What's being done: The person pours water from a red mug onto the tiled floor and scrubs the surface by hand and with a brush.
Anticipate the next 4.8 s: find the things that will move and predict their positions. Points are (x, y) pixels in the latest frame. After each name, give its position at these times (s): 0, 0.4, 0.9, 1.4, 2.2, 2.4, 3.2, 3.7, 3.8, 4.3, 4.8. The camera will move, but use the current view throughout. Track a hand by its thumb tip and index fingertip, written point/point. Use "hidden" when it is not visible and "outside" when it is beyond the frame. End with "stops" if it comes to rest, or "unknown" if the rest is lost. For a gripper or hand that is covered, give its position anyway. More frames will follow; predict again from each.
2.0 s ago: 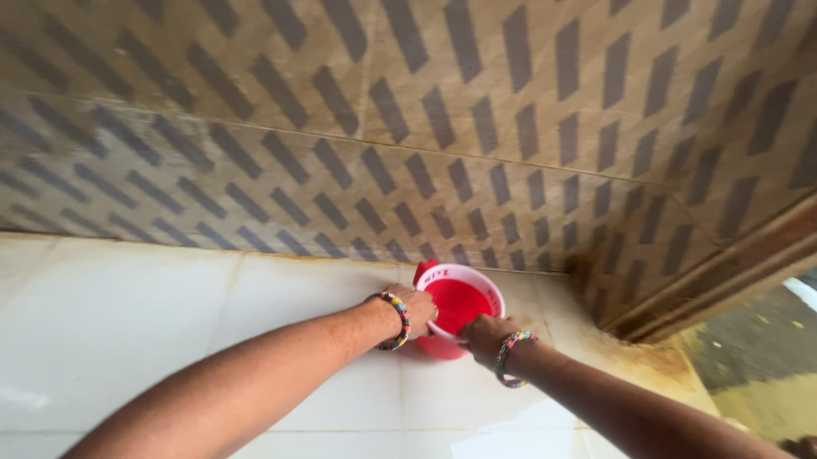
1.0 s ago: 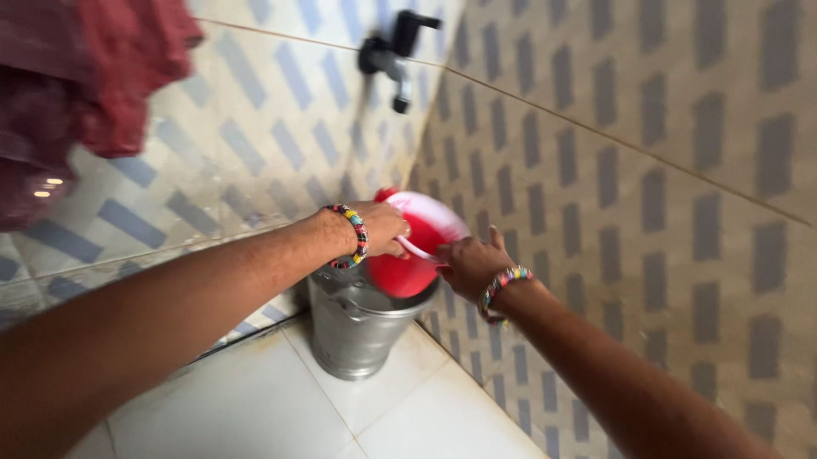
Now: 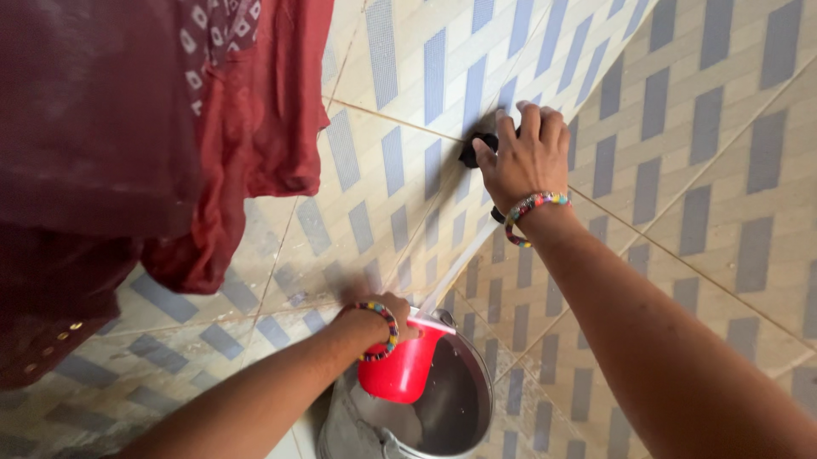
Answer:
red plastic mug with white rim: (401, 357) (403, 354) (409, 354) (406, 339) (401, 333) (399, 334) (422, 363) (407, 382) (407, 384) (418, 356) outside
black tap handle: (525, 128) (522, 127) (534, 126) (533, 129) (541, 139) (541, 139) (541, 139) hidden hidden hidden hidden
left hand: (420, 335)/(396, 319) (421, 336)/(401, 326) (421, 342)/(399, 330) (415, 356)/(395, 347) (397, 374)/(386, 366) (398, 374)/(388, 366) (396, 399)/(403, 385) (378, 412)/(382, 400) (378, 413)/(380, 400) (402, 385)/(398, 372) outside
right hand: (480, 145)/(504, 118) (509, 120)/(511, 107) (522, 120)/(534, 117) (509, 124)/(544, 125) (465, 223)/(482, 174) (427, 340)/(436, 290) (441, 387)/(458, 350) (440, 397)/(450, 374) (439, 397)/(450, 374) (451, 348)/(447, 346) outside

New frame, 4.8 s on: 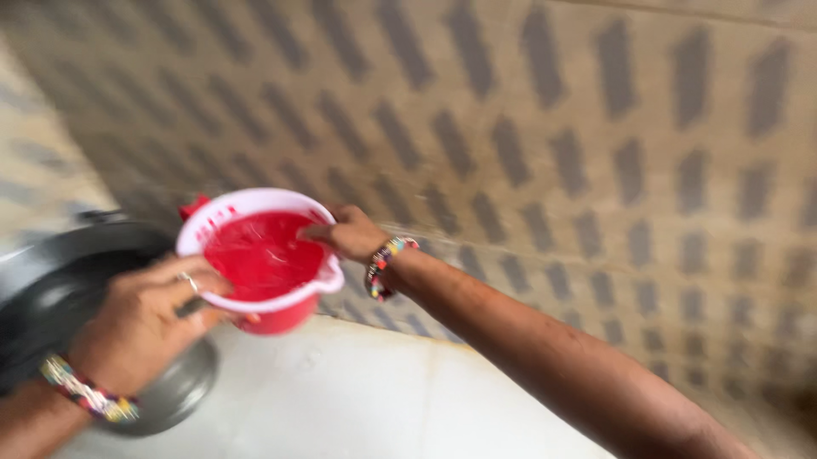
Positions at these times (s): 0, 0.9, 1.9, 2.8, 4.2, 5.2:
red plastic mug with white rim: (262, 260) outside outside outside outside outside
left hand: (230, 315)/(225, 294) outside outside outside (760, 448)/(773, 452) outside
right hand: (305, 232)/(300, 220) outside outside outside outside outside

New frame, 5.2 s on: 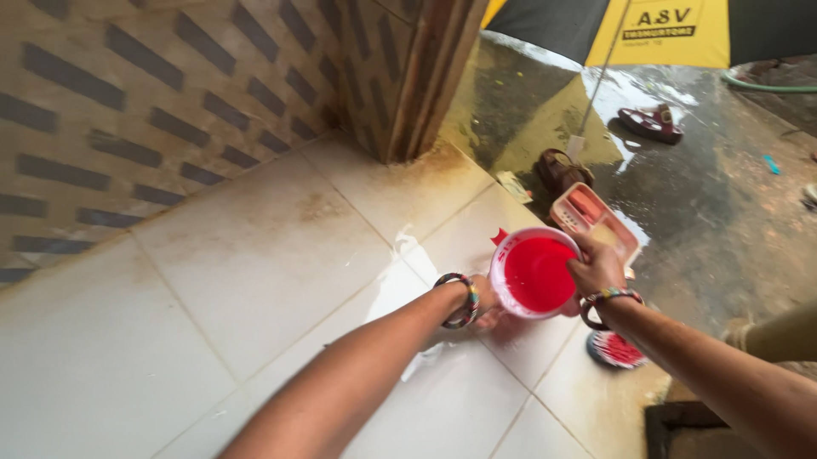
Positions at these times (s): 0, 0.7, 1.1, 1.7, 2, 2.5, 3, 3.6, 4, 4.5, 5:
red plastic mug with white rim: (536, 273) (370, 206) (234, 194) (208, 203) (284, 193) (413, 233) (434, 253) (408, 227) (328, 216) (327, 227) (404, 239)
scrub brush with red and white bristles: (618, 348) (618, 348) (618, 348) (618, 348) (618, 348) (618, 348) (630, 337) (516, 214) (398, 189) (395, 181) (395, 181)
left hand: (494, 301)/(500, 310) (263, 236)/(258, 256) (174, 221)/(176, 251) (112, 176)/(141, 213) (240, 176)/(237, 195) (379, 230)/(380, 230) (400, 257)/(404, 254) (380, 236)/(382, 233) (312, 238)/(306, 236) (302, 249)/(302, 243) (367, 223)/(358, 224)
right hand: (573, 261)/(565, 237) (398, 187)/(389, 161) (265, 170)/(244, 144) (250, 195)/(245, 171) (330, 193)/(329, 170) (545, 256)/(547, 247) (600, 346)/(593, 320) (493, 251)/(478, 232) (392, 234)/(372, 222) (380, 243)/(366, 218) (406, 282)/(404, 260)

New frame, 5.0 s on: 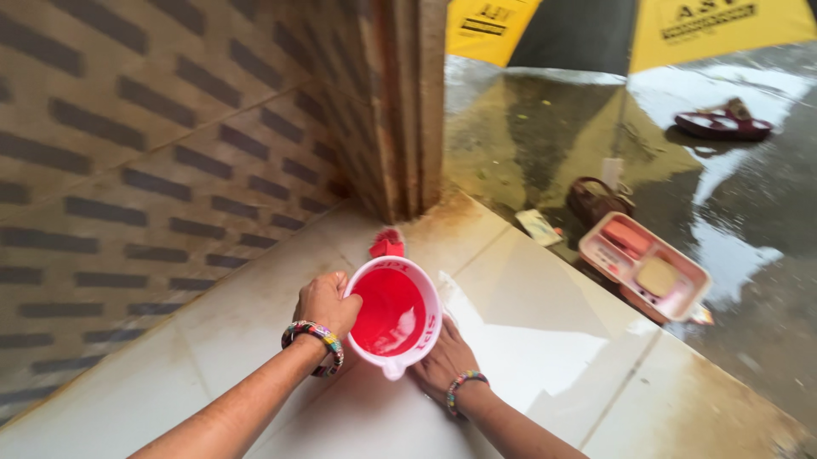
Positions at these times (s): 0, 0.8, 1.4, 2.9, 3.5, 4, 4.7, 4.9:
red plastic mug with white rim: (389, 312) (489, 259) (466, 234) (502, 279) (551, 304) (556, 303) (557, 289) (550, 286)
left hand: (349, 301)/(340, 303) (470, 237)/(472, 229) (446, 244)/(447, 239) (494, 249)/(481, 247) (552, 280)/(536, 275) (561, 280)/(547, 273) (545, 260)/(532, 259) (532, 258)/(518, 259)
right hand: (407, 354)/(409, 329) (503, 304)/(526, 279) (520, 292)/(553, 270) (499, 376)/(545, 352) (617, 358)/(663, 346) (475, 369)/(501, 344) (613, 412)/(668, 400) (525, 390)/(562, 364)

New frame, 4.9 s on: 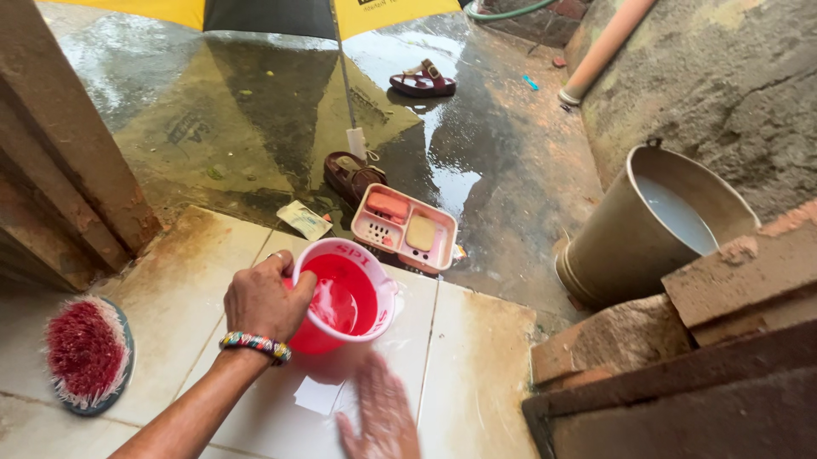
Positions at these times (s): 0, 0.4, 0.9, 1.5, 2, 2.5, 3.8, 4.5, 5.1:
red plastic mug with white rim: (338, 296) (332, 299) (345, 309) (358, 318) (269, 322) (243, 332) (303, 437) (243, 454) (299, 428)
left hand: (308, 273)/(293, 280) (298, 285)/(284, 286) (316, 293)/(306, 288) (358, 283)/(348, 283) (268, 281)/(253, 277) (234, 297)/(219, 294) (309, 388)/(303, 375) (243, 412)/(216, 406) (288, 384)/(267, 378)
right hand: (352, 404)/(376, 358) (430, 293)/(454, 268) (463, 340)/(504, 326) (471, 318)/(508, 301) (180, 454)/(218, 376) (374, 310)/(405, 282) outside (320, 434)/(364, 391) outside/(200, 434)

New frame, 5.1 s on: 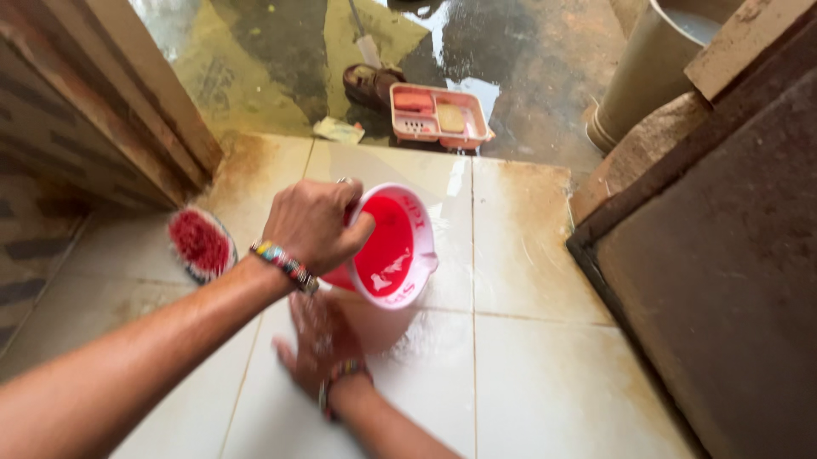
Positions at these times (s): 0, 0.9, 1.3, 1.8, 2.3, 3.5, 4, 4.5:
red plastic mug with white rim: (380, 246) (421, 283) (373, 307) (226, 367) (225, 393) (338, 153) (388, 113) (462, 181)
left hand: (364, 213)/(347, 212) (411, 241)/(394, 239) (353, 262)/(335, 260) (197, 335)/(180, 327) (177, 357)/(155, 350) (330, 112)/(311, 108) (384, 69)/(379, 63) (459, 147)/(449, 147)
right hand: (281, 344)/(303, 295) (528, 363)/(581, 342) (486, 299)/(531, 266) (298, 337)/(269, 334) (433, 258)/(453, 217) (451, 230)/(458, 191) (305, 148)/(335, 131) (507, 269)/(561, 272)

